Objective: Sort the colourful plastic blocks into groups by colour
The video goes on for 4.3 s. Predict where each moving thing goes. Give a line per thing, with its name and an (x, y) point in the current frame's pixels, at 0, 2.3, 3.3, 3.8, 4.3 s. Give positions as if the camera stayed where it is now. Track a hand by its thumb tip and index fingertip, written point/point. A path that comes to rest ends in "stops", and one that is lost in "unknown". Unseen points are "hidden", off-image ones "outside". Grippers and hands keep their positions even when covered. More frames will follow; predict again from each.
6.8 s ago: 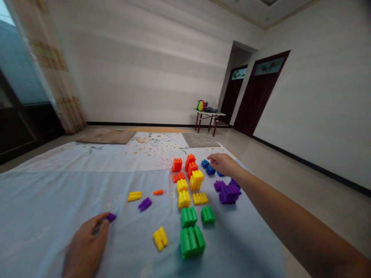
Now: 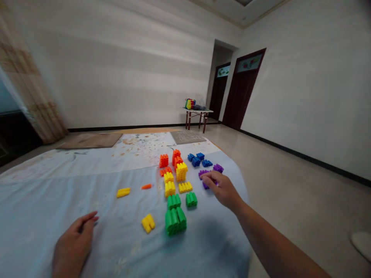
yellow two-prong block: (148, 223) (182, 184) hidden hidden hidden
yellow two-prong block: (123, 192) (123, 192) (116, 199) (113, 202) outside
right hand: (204, 178)/(201, 181) (186, 189)/(178, 184) unknown

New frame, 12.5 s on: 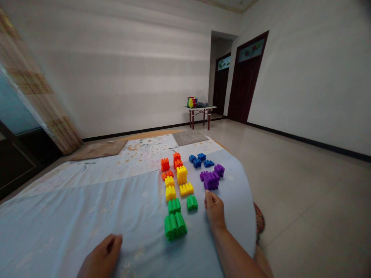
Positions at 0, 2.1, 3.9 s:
group of green blocks: (176, 218) (179, 209) (166, 211)
group of yellow blocks: (178, 184) (178, 184) (155, 183)
group of blue blocks: (200, 161) (200, 161) (192, 162)
left hand: (124, 236)/(121, 251) (178, 214)/(171, 202) (137, 201)/(140, 198)
right hand: (207, 190)/(207, 204) (220, 170)/(219, 164) (186, 156)/(187, 158)

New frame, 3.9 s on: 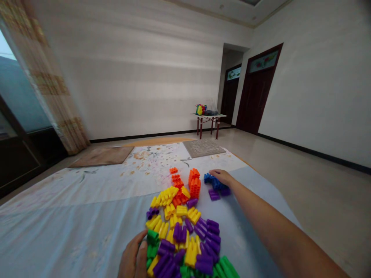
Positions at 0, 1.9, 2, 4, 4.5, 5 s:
group of green blocks: (185, 266) (148, 270) outside outside outside outside
group of yellow blocks: (172, 219) (132, 237) (112, 259) outside outside outside
group of orange blocks: (185, 186) (149, 218) (132, 232) outside outside outside
group of purple blocks: (194, 242) (161, 267) (159, 275) outside outside outside
group of blue blocks: (214, 182) (185, 202) (185, 202) (91, 258) (94, 261) (49, 277)
left hand: (144, 243)/(147, 232) (120, 259)/(125, 241) (97, 268)/(101, 245) outside unknown
right hand: (205, 173)/(206, 174) (128, 201)/(132, 202) (108, 214)/(112, 219) (113, 271)/(131, 218) outside/(158, 253) outside/(102, 238)

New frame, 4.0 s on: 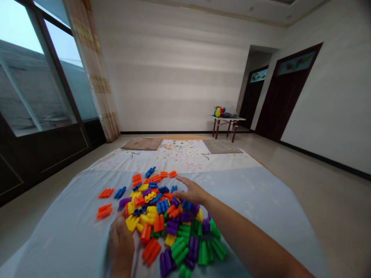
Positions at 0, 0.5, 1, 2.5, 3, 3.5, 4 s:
group of green blocks: (194, 246) (181, 240) (155, 234) (149, 235) (149, 235) (125, 224) (146, 218)
group of yellow blocks: (141, 212) (138, 213) (133, 210) (109, 227) stops
group of orange blocks: (151, 208) (147, 211) (138, 203) (125, 209) stops
group of purple blocks: (181, 231) (180, 215) (157, 221) (146, 217) (146, 217) (130, 213) (127, 235)
group of blue blocks: (155, 195) (156, 198) (140, 196) (132, 195) stops
right hand: (174, 198)/(175, 180) (195, 260)/(190, 205) (155, 219)/(161, 186) (237, 214)/(236, 200) (210, 205)/(212, 195) (211, 207)/(213, 196) (212, 208)/(213, 197)

